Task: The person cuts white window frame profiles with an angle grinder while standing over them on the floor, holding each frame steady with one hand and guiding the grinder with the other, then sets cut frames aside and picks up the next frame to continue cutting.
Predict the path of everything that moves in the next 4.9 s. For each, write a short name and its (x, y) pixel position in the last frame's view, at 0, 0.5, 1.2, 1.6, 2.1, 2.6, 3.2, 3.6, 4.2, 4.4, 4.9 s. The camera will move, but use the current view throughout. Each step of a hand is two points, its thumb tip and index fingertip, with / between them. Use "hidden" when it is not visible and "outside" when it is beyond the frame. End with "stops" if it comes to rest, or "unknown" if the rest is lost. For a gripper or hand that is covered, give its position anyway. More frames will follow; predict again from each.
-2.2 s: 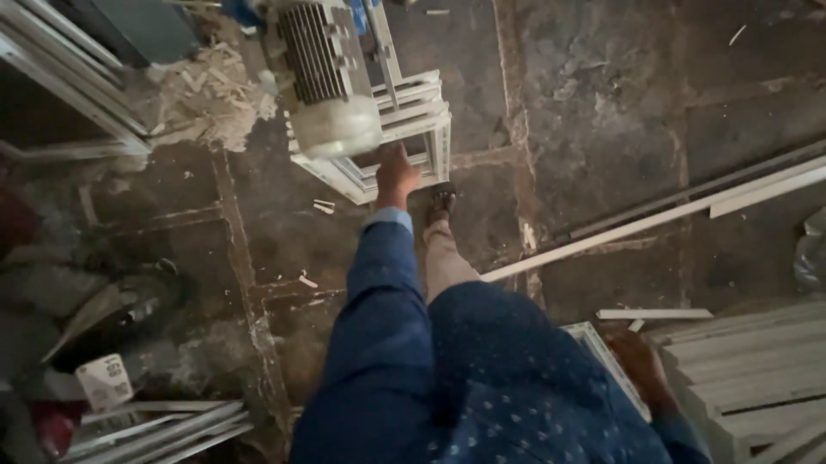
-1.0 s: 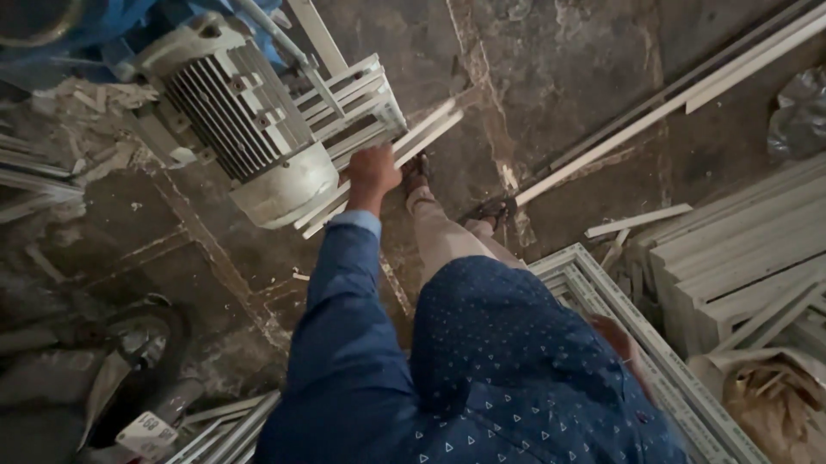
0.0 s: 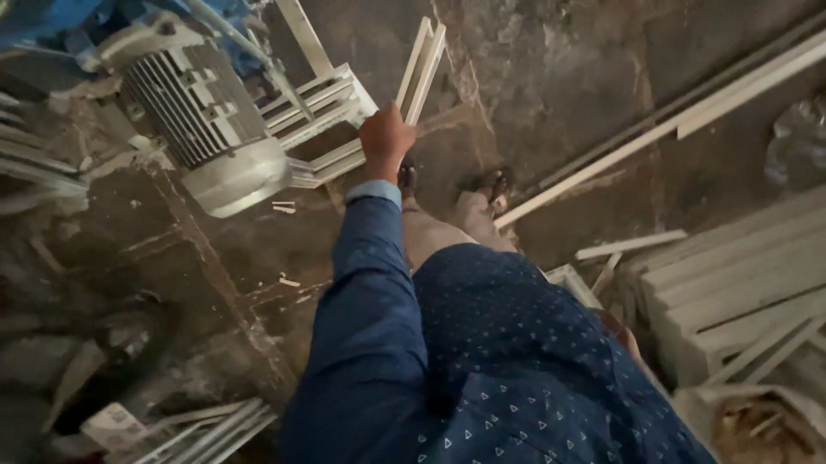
white window frame: (403, 110) (395, 101) (385, 80) (376, 97) (376, 97) (376, 97) (376, 97) (376, 97) (376, 97) (376, 97) (370, 105)
left hand: (413, 122)/(398, 111) (383, 122)/(362, 102) outside outside outside outside outside outside outside outside (377, 58)/(352, 34)
right hand: (605, 311)/(582, 295) (678, 266)/(671, 256) (677, 59)/(667, 45) outside outside outside outside outside outside outside outside

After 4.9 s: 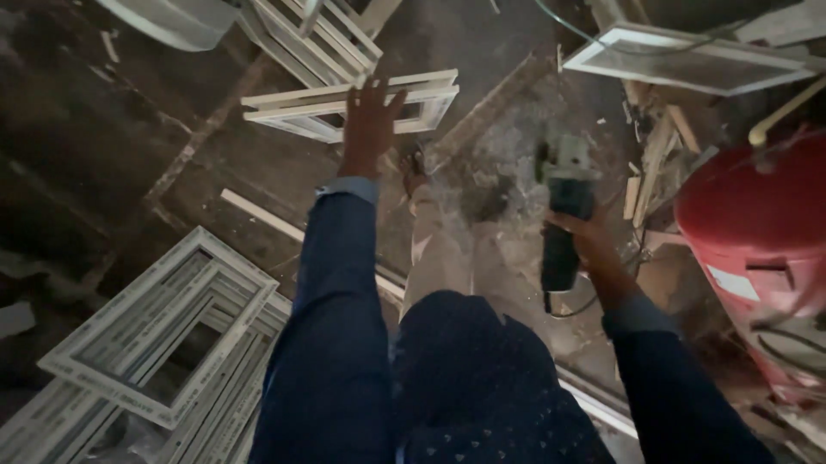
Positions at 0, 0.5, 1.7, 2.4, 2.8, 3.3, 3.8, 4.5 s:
white window frame: (351, 108) (361, 142) (360, 151) (361, 155) stops
angle grinder: (565, 213) (496, 192) (497, 187) (502, 177) (508, 184) (505, 175) (521, 164) (512, 171)
left hand: (399, 98)/(409, 62) (396, 147)/(383, 120) (401, 156)/(379, 134) (398, 169)/(378, 145) stops
right hand: (552, 216)/(560, 201) (481, 206)/(497, 185) (483, 203)/(495, 184) (489, 196)/(506, 164) (495, 199)/(508, 176) (498, 204)/(525, 169) (509, 190)/(537, 158) (513, 204)/(537, 175)

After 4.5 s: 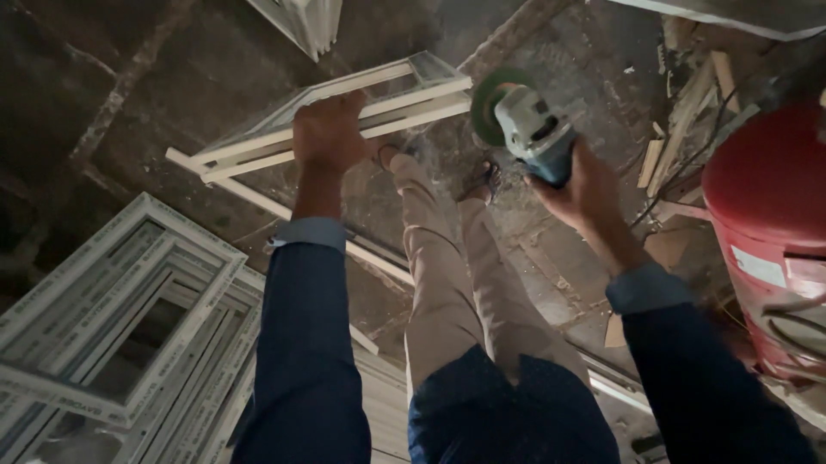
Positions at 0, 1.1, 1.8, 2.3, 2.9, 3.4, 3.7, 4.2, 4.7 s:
white window frame: (336, 113) (339, 116) (347, 122) (350, 138) (349, 143) (348, 144) (348, 147) (402, 152) (428, 143)
angle grinder: (534, 135) (551, 133) (612, 150) (590, 190) (538, 207) (545, 192) (577, 187) (682, 150) (675, 123)
left hand: (384, 134)/(360, 97) (384, 135)/(359, 100) (391, 153)/(381, 118) (408, 163)/(383, 118) (399, 175)/(376, 145) (402, 172)/(373, 150) (406, 171)/(380, 145) (424, 184)/(405, 157) (435, 167)/(420, 140)
right hand: (531, 178)/(565, 142) (538, 176)/(574, 132) (594, 179)/(609, 137) (574, 201)/(576, 182) (528, 220)/(528, 209) (533, 205)/(534, 183) (564, 203)/(564, 184) (656, 162)/(657, 149) (657, 144)/(660, 130)

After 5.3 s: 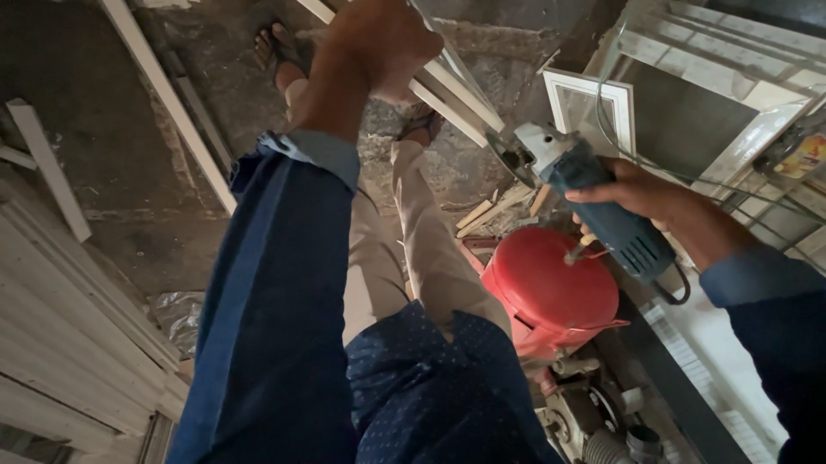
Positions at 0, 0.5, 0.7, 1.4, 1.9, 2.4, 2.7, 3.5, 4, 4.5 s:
angle grinder: (590, 197) (589, 185) (590, 184) (602, 192) (588, 182) (586, 178) (584, 180) (595, 181) (596, 170) (622, 175)
right hand: (575, 198)/(571, 189) (571, 187)/(568, 178) (572, 186)/(568, 177) (585, 196)/(580, 183) (572, 187)/(568, 175) (572, 185)/(568, 172) (572, 184)/(566, 177) (582, 188)/(577, 179) (582, 175)/(577, 167) (611, 179)/(605, 171)

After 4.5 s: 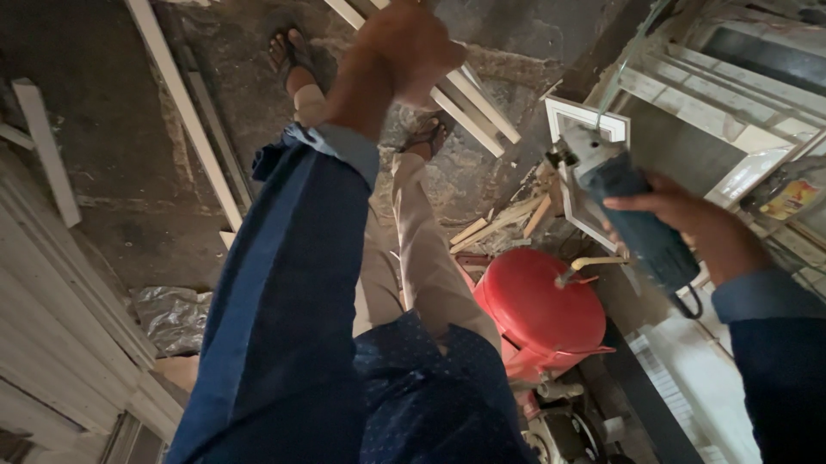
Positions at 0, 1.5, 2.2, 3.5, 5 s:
white window frame: (441, 75) (245, 30) outside outside outside
angle grinder: (622, 204) (577, 265) (530, 259) (470, 150) (491, 133)
left hand: (426, 101)/(439, 59) (214, 40)/outside outside (358, 54)/outside (379, 57)/outside
right hand: (612, 207)/(606, 199) (570, 264)/(563, 256) (523, 262)/(523, 245) (454, 158)/(466, 138) (470, 147)/(497, 116)

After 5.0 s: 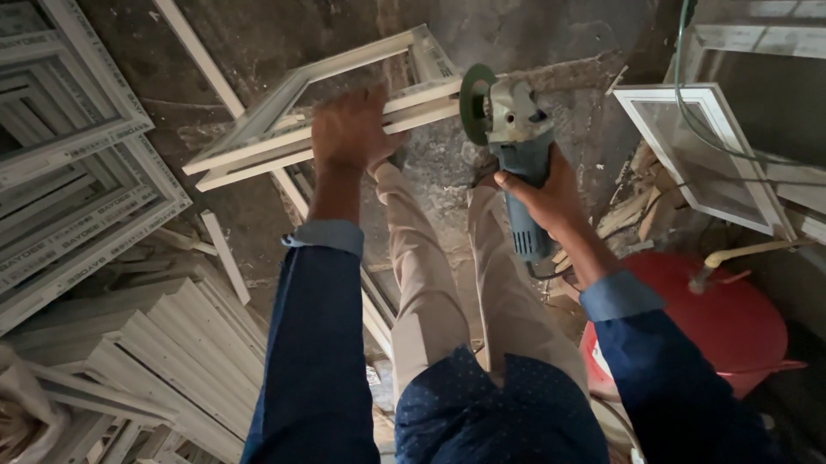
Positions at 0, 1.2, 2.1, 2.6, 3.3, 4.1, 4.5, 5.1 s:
white window frame: (333, 106) (336, 109) (333, 110) (335, 112) (341, 113) (340, 114) (341, 108) (402, 124)
angle grinder: (519, 160) (529, 123) (541, 129) (546, 117) (537, 192) (544, 188) (597, 245) (619, 235)
left hand: (406, 131)/(379, 94) (402, 135)/(380, 107) (402, 134)/(378, 98) (407, 135)/(383, 104) (407, 140)/(384, 111) (409, 137)/(383, 108) (406, 150)/(409, 112) (421, 160)/(429, 132)
right hand: (500, 179)/(522, 142) (522, 168)/(559, 132) (531, 174)/(571, 144) (535, 165)/(576, 125) (525, 203)/(528, 190) (536, 195)/(534, 180) (581, 250)/(578, 229) (602, 247)/(601, 225)

